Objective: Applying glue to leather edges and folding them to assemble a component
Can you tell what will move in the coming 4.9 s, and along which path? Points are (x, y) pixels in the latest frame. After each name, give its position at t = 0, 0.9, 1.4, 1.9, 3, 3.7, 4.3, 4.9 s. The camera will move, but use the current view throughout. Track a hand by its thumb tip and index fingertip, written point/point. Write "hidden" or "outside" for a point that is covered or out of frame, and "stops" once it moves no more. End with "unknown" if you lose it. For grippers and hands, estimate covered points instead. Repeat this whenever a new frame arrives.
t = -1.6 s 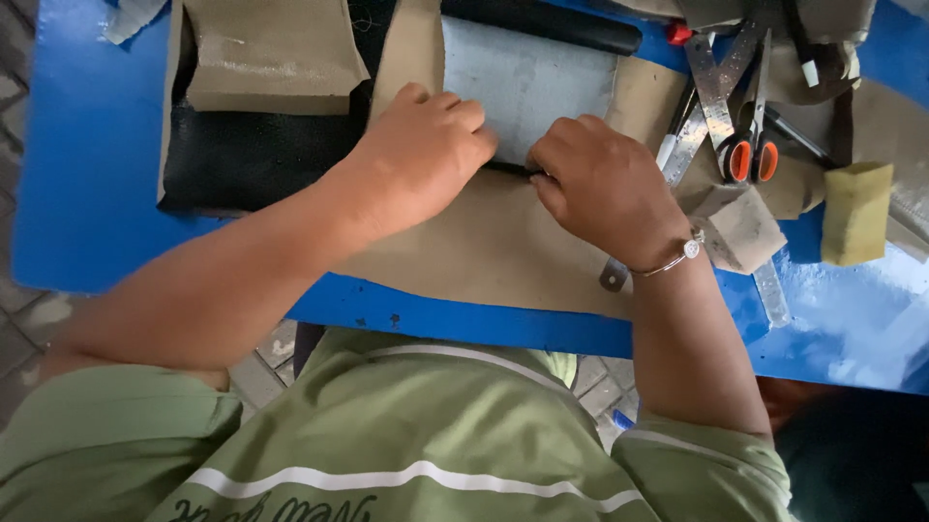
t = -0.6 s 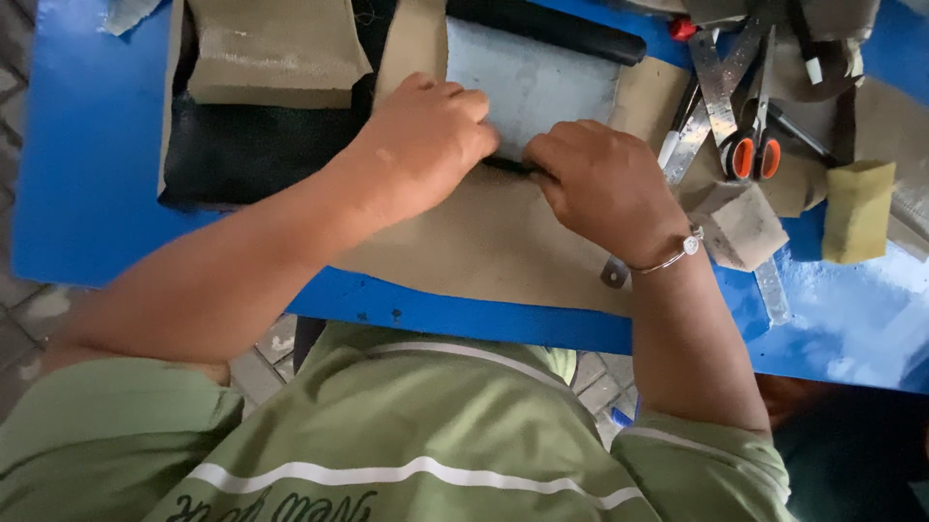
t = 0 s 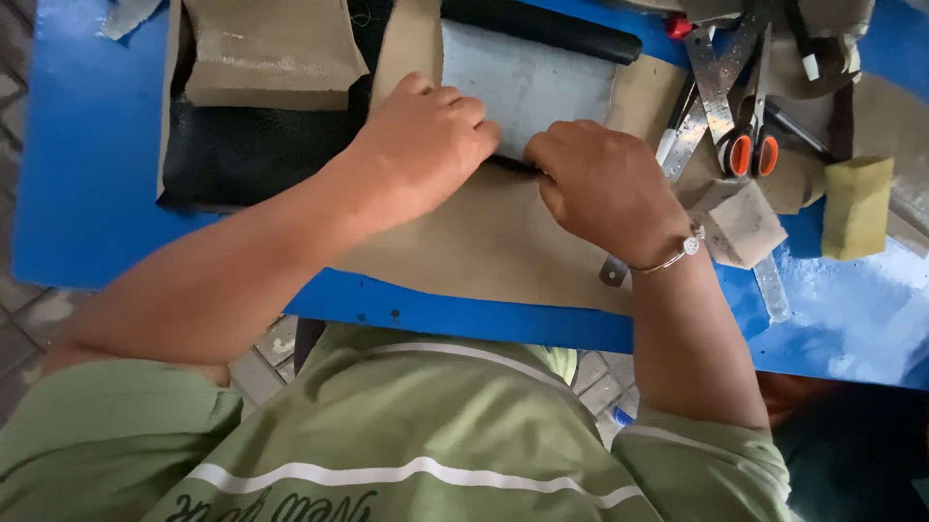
black leather piece with grey backing: (528, 83) (528, 80) (534, 78) (526, 81) (531, 56) (527, 81) (523, 89) (531, 79)
small white glue tube: hidden hidden hidden hidden (474, 107) (572, 128) (583, 121) hidden
left hand: (426, 149)/(455, 154) (445, 145)/(471, 147) (520, 213)/(520, 156) (521, 233)/(522, 152) (526, 250)/(513, 165) (519, 258)/(520, 166) (519, 250)/(517, 147) (496, 152)/(481, 158)
right hand: (553, 174)/(555, 171) (548, 165)/(544, 155) (544, 158)/(552, 156) (575, 120)/(560, 94) (459, 103)/(462, 103) (552, 135)/(563, 126) (566, 120)/(579, 125) (552, 164)/(563, 140)

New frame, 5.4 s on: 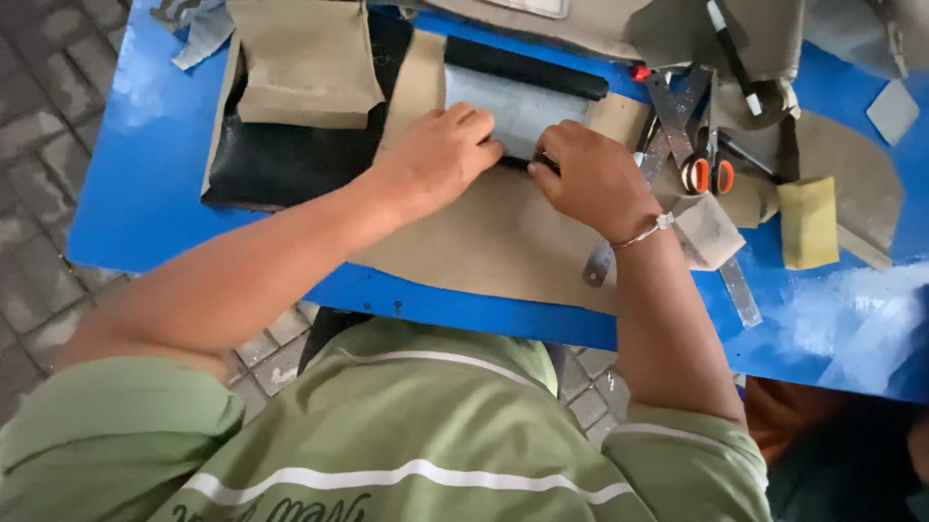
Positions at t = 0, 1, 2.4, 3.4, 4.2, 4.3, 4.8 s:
black leather piece with grey backing: (520, 101) (496, 96) (504, 94) (516, 97) stops
small white glue tube: hidden (527, 106) (539, 113) (559, 114) (537, 142) (536, 142) (561, 73)
left hand: (487, 147)/(477, 163) (509, 204)/(523, 160) (507, 184)/(510, 160) (465, 153)/(483, 153) (462, 134)/(476, 141) (484, 138)/(481, 140) (472, 145)/(485, 139)
right hand: (535, 170)/(549, 156) (510, 107)/(515, 99) (525, 109)/(528, 109) (550, 124)/(555, 124) (550, 145)/(547, 146) (545, 146)/(539, 139) (545, 73)/(534, 72)

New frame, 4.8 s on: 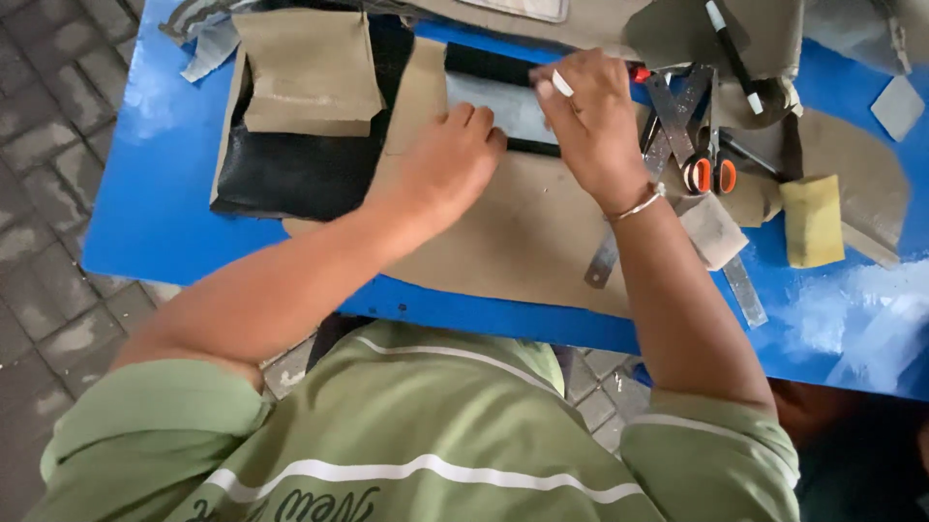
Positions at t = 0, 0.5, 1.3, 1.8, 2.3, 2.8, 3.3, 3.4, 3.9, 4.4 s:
black leather piece with grey backing: (512, 101) (524, 95) (490, 101) (513, 102) (517, 106) (513, 96) (510, 103) (493, 100) (515, 96) (504, 94)
small white glue tube: (556, 83) (478, 95) (516, 102) (479, 90) (585, 121) (468, 77) (553, 103) (518, 93) (576, 99) (487, 76)
left hand: (472, 154)/(484, 148) (510, 217)/(502, 159) (514, 220)/(514, 151) (515, 217)/(508, 157) (522, 224)/(520, 145) (528, 212)/(500, 134) (525, 219)/(503, 139) (525, 218)/(501, 138) (523, 204)/(503, 117) (526, 210)/(499, 131)
right hand: (540, 84)/(530, 82) (469, 88)/(468, 98) (502, 102)/(507, 109) (459, 86)/(465, 91) (573, 112)/(576, 124) (456, 68)/(460, 80) (542, 93)/(542, 106) (501, 90)/(504, 95) (568, 88)/(568, 99) (469, 70)/(475, 80)

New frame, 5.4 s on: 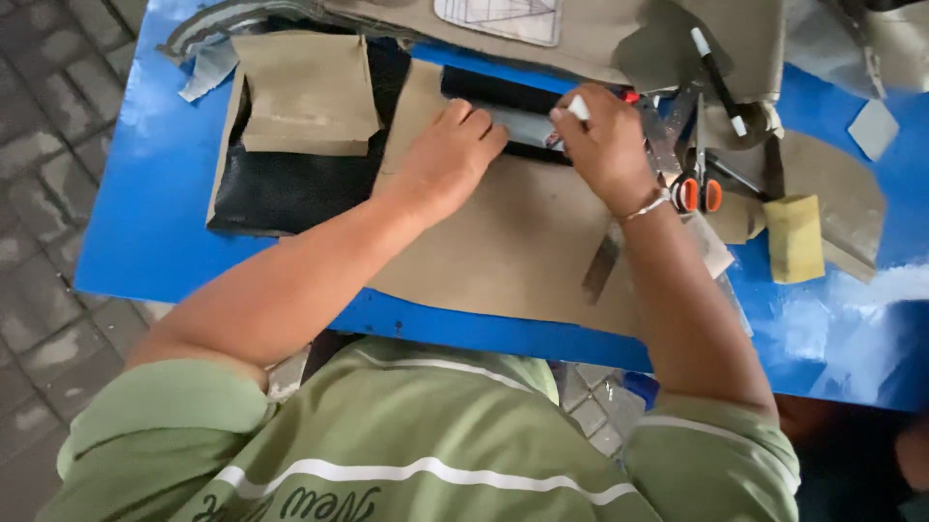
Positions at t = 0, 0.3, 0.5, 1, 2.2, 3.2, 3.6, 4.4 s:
black leather piece with grey backing: (517, 119) (510, 154) (505, 155) (499, 150) (494, 143) (498, 144) (495, 142) (497, 121)
small white glue tube: (569, 117) (559, 156) (559, 159) (461, 131) (546, 135) (464, 124) (559, 139) (552, 94)
left hand: (485, 146)/(498, 133) (484, 169)/(471, 172) (484, 176)/(474, 187) (509, 257)/(483, 180) (512, 234)/(489, 159) (508, 240)/(489, 177) (511, 246)/(493, 172) (518, 221)/(501, 135)
right hand: (559, 110)/(563, 121) (548, 151)/(548, 149) (546, 152)/(548, 152) (447, 128)/(451, 136) (534, 130)/(540, 142) (447, 119)/(452, 127) (542, 131)/(546, 128) (541, 89)/(542, 91)

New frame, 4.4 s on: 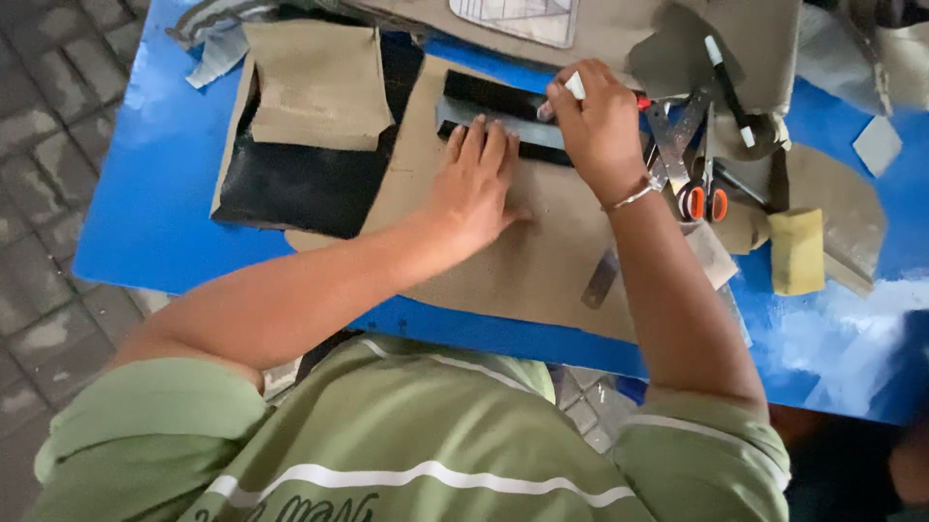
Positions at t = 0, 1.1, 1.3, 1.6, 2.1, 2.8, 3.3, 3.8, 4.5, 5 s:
black leather piece with grey backing: (508, 119) (516, 125) (517, 125) (512, 135) (496, 127) (503, 132) (486, 121) (491, 121) stops
small white glue tube: (566, 94) (584, 124) (561, 122) (562, 115) (541, 122) (578, 144) (496, 109) (503, 104) (528, 111) (532, 110)
left hand: (524, 220)/(512, 134) (513, 158)/(510, 154) (513, 145)/(507, 149) (498, 159)/(505, 160) (497, 200)/(510, 168) (508, 230)/(506, 178) (495, 212)/(504, 161) (501, 221)/(503, 164) (513, 240)/(499, 175) (514, 237)/(502, 169)
right hand: (555, 89)/(557, 90) (570, 118)/(574, 118) (547, 117)/(553, 115) (550, 107)/(551, 121) (528, 115)/(527, 122) (559, 140)/(562, 138) (485, 108)/(488, 111) (487, 103)/(491, 116) (509, 115)/(520, 106) (515, 116)/(526, 102)

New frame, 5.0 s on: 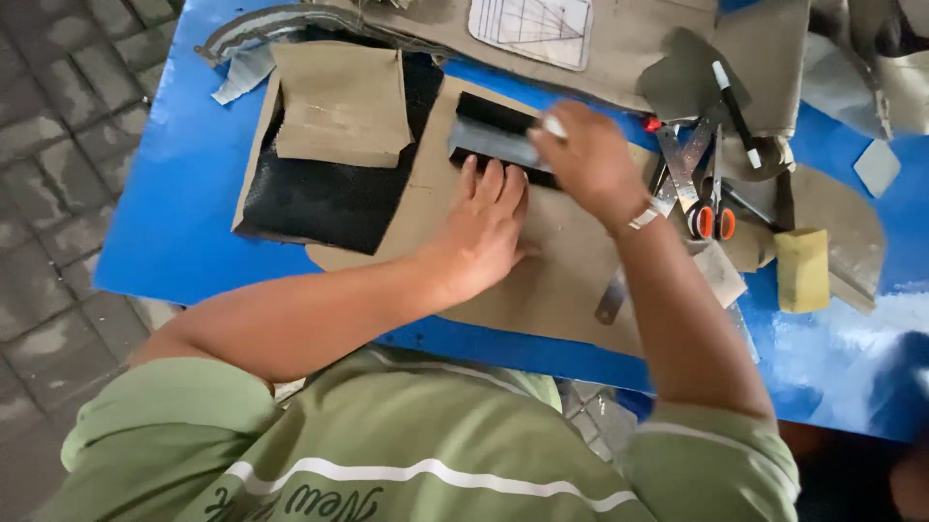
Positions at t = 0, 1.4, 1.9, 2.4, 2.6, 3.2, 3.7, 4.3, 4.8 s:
black leather piece with grey backing: (515, 141) (521, 139) (520, 135) (513, 123) (525, 129) (519, 123) (529, 132) (520, 122) (523, 117)
small white glue tube: (550, 130) (461, 104) (570, 120) (547, 104) (583, 120) (550, 105) (484, 83) (550, 92) (562, 90)
left hand: (530, 253)/(520, 187) (536, 237)/(523, 176) (537, 239)/(520, 165) (534, 237)/(517, 161) (535, 237)/(519, 161) (531, 228)/(519, 158) (520, 210)/(515, 162) (536, 219)/(522, 148) (535, 215)/(521, 135)
right hand: (534, 137)/(543, 123) (446, 97)/(455, 110) (551, 132)/(565, 128) (528, 107)/(539, 95) (570, 118)/(579, 117) (533, 104)/(548, 84) (466, 89)/(472, 70) (536, 98)/(549, 78) (548, 88)/(556, 106)

